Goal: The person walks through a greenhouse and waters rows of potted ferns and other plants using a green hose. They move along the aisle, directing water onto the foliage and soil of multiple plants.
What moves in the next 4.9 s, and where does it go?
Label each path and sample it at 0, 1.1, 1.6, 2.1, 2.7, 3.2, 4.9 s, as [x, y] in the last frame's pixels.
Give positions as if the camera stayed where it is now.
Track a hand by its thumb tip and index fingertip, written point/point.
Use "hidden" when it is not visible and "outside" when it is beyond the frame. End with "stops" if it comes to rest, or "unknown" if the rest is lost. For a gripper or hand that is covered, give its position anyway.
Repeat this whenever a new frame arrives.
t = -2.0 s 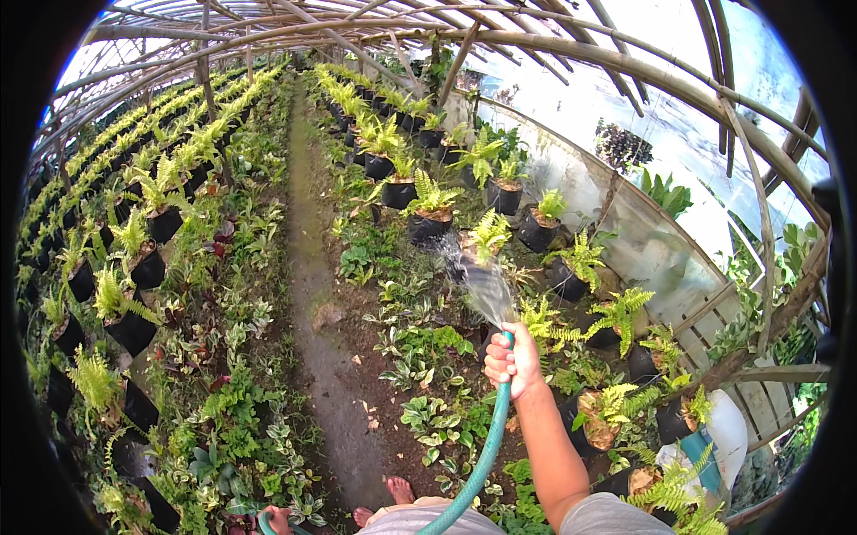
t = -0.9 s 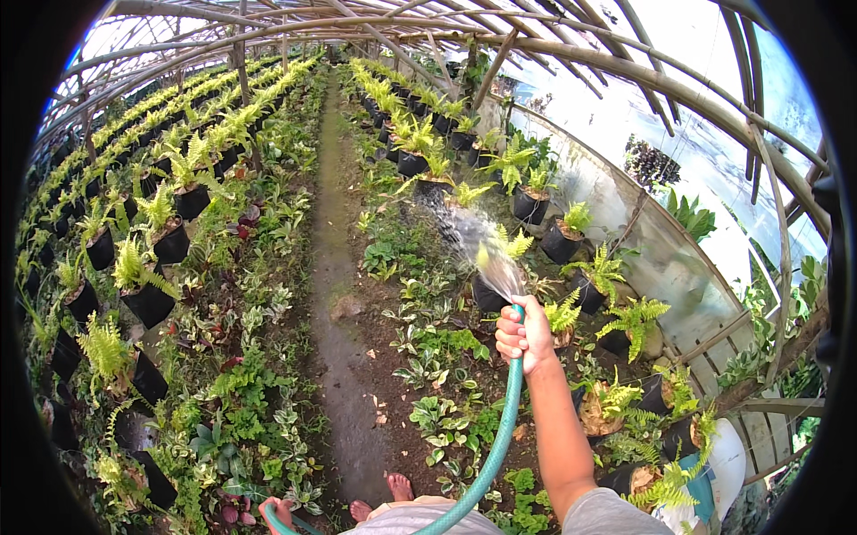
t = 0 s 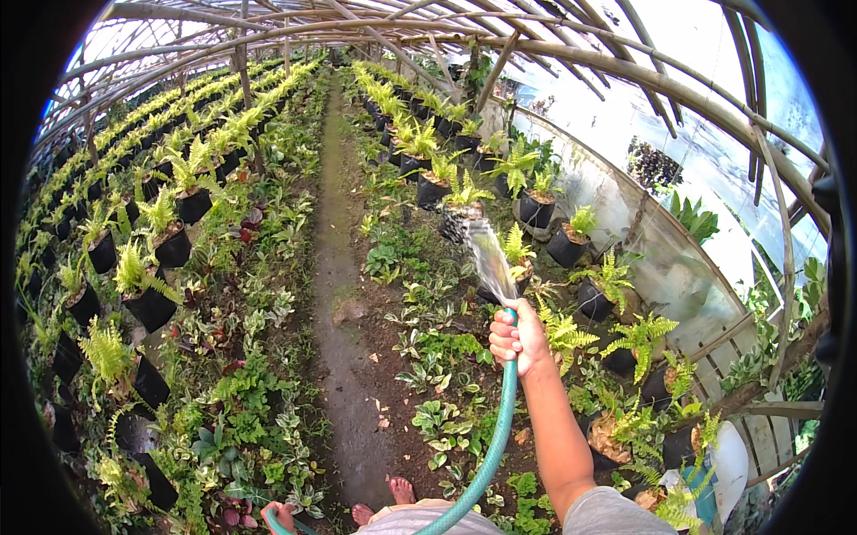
green garden hose: [491, 461] [487, 461] [486, 460] [489, 459] [500, 461] [492, 448] [489, 443]

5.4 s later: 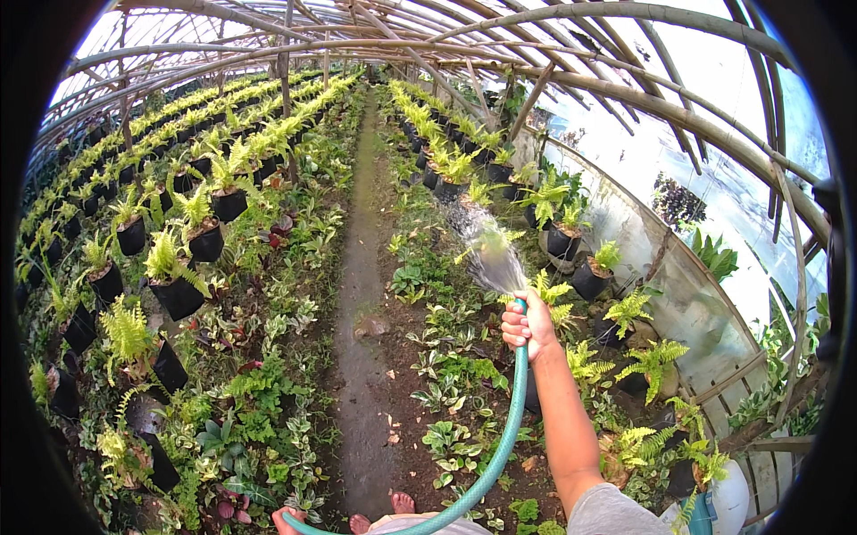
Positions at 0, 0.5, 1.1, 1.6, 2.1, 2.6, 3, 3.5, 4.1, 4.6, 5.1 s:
green garden hose: [497, 464] [497, 464] [498, 465] [500, 465] [504, 465] [516, 466] [556, 495] [564, 510] [560, 510] [554, 511] [553, 511]
left hand: [291, 510]/[292, 517] [297, 513]/[293, 516] [294, 510]/[292, 516] [293, 510]/[291, 516] [293, 508]/[296, 516] [295, 503]/[299, 506] [306, 499]/[307, 498] [320, 493]/[324, 495] [317, 491]/[320, 494] stops

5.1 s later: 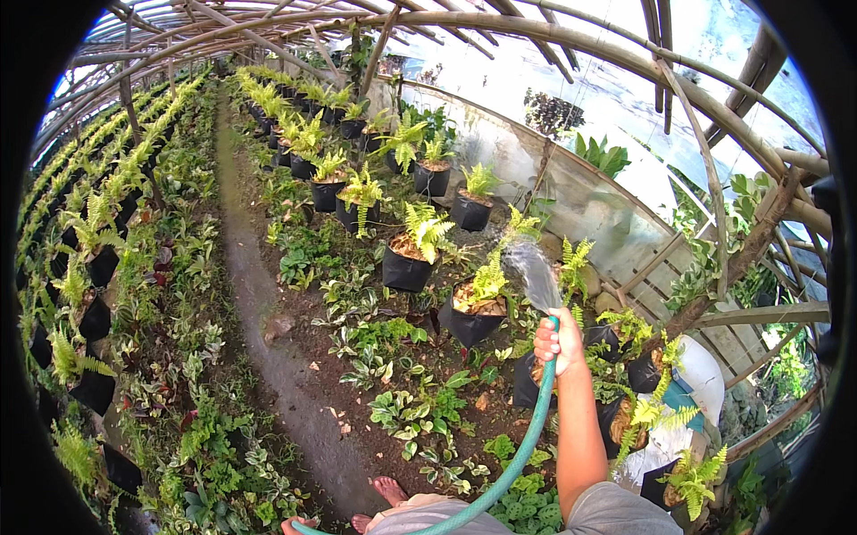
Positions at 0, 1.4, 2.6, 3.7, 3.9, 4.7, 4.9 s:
green garden hose: [521, 456] [521, 457] [521, 458] [521, 459] [521, 460] [501, 456] [512, 455]

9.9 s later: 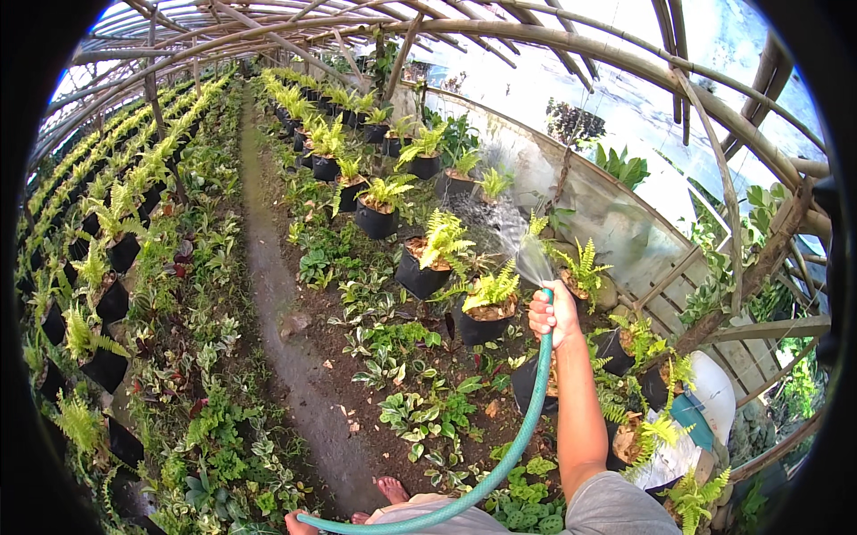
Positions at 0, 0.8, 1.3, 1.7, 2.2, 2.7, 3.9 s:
green garden hose: [510, 459] [505, 460] [494, 454] [493, 451] stops
right hand: [547, 281]/[550, 299] [541, 279]/[545, 298] [517, 262]/[522, 282] [513, 258]/[517, 278] [511, 255]/[515, 275] stops

